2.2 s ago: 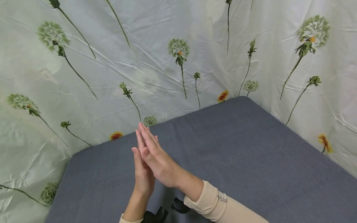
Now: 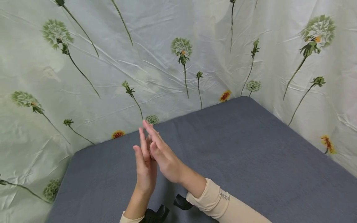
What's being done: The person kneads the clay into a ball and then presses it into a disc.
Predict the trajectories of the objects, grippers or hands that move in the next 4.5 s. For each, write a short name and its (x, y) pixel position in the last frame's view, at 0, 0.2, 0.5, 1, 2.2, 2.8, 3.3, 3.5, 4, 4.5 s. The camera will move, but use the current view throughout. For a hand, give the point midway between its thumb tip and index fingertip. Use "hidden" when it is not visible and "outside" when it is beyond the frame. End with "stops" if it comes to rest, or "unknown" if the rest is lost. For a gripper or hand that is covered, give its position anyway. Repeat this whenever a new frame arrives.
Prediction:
brown clay ball: (150, 147) (157, 153) (144, 159) (148, 154) hidden (136, 156) (145, 154) (137, 158) stops
left hand: (132, 135) (133, 136) (114, 136) (131, 135) (140, 137) (115, 134) (124, 136) (110, 135) (134, 135) (113, 133)
right hand: (145, 132) (150, 128) (141, 139) (144, 135) (150, 129) (135, 144) (144, 136) (138, 143) (146, 132) (138, 141)

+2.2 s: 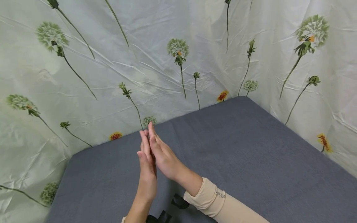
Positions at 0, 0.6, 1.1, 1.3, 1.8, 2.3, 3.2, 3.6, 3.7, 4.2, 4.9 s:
brown clay ball: hidden (132, 157) (141, 156) (133, 159) (133, 159) (134, 158) (135, 159) (135, 156) (140, 155) (135, 160) (133, 159)
left hand: (136, 138) (111, 136) (120, 137) (106, 137) (131, 136) (109, 135) (110, 135) (116, 136) (121, 136) (110, 136) (125, 136)
right hand: (147, 130) (131, 146) (140, 138) (134, 145) (142, 133) (135, 143) (135, 143) (134, 142) (137, 139) (134, 144) (139, 137)

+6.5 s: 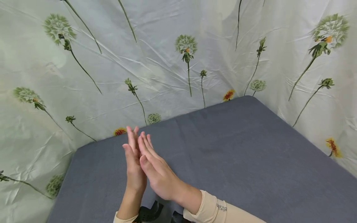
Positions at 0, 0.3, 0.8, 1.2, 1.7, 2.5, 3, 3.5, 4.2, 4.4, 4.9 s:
brown clay ball: (146, 157) (145, 157) (143, 158) (142, 159) hidden hidden (134, 165) (154, 154) (142, 156) (153, 153) (137, 159)
left hand: (122, 133) (124, 134) (125, 134) (117, 134) (126, 133) (121, 133) (100, 135) (132, 134) (122, 133) (132, 134) (109, 134)
right hand: (138, 145) (143, 141) (139, 143) (141, 142) (142, 140) (139, 144) (136, 150) (150, 136) (141, 145) (149, 135) (136, 149)

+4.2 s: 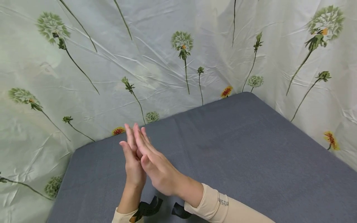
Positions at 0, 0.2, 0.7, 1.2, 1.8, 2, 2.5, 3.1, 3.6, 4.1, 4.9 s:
brown clay ball: (139, 154) (149, 150) (133, 157) (134, 155) (135, 153) (135, 154) (134, 155) (132, 156) (131, 158) (151, 148) (144, 146)
left hand: (119, 131) (129, 132) (104, 131) (135, 133) (114, 131) (130, 132) (106, 131) (133, 131) (102, 131) (127, 131) (122, 130)
right hand: (137, 142) (145, 132) (132, 147) (147, 128) (133, 144) (143, 132) (133, 144) (145, 130) (132, 145) (147, 130) (144, 132)

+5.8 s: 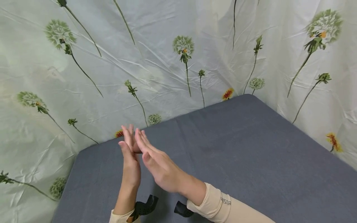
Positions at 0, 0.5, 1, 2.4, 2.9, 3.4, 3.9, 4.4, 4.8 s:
brown clay ball: (137, 147) (138, 149) (138, 145) (141, 141) (145, 138) (141, 140) (152, 135) (148, 136) (150, 139)
left hand: (117, 132) (113, 133) (121, 131) (125, 130) (131, 131) (127, 130) (138, 131) (130, 130) (131, 130)
right hand: (138, 141) (140, 141) (135, 144) (141, 139) (143, 135) (141, 140) (147, 131) (147, 135) (149, 138)

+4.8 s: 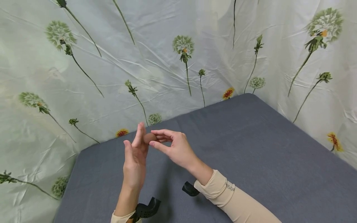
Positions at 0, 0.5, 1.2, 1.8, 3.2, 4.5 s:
brown clay ball: (150, 139) (161, 136) (178, 139) (192, 144) (215, 154) hidden
left hand: (131, 130) (131, 133) (141, 144) (140, 153) (136, 161) unknown
right hand: (148, 138) (159, 137) (176, 139) (192, 145) (210, 145) unknown

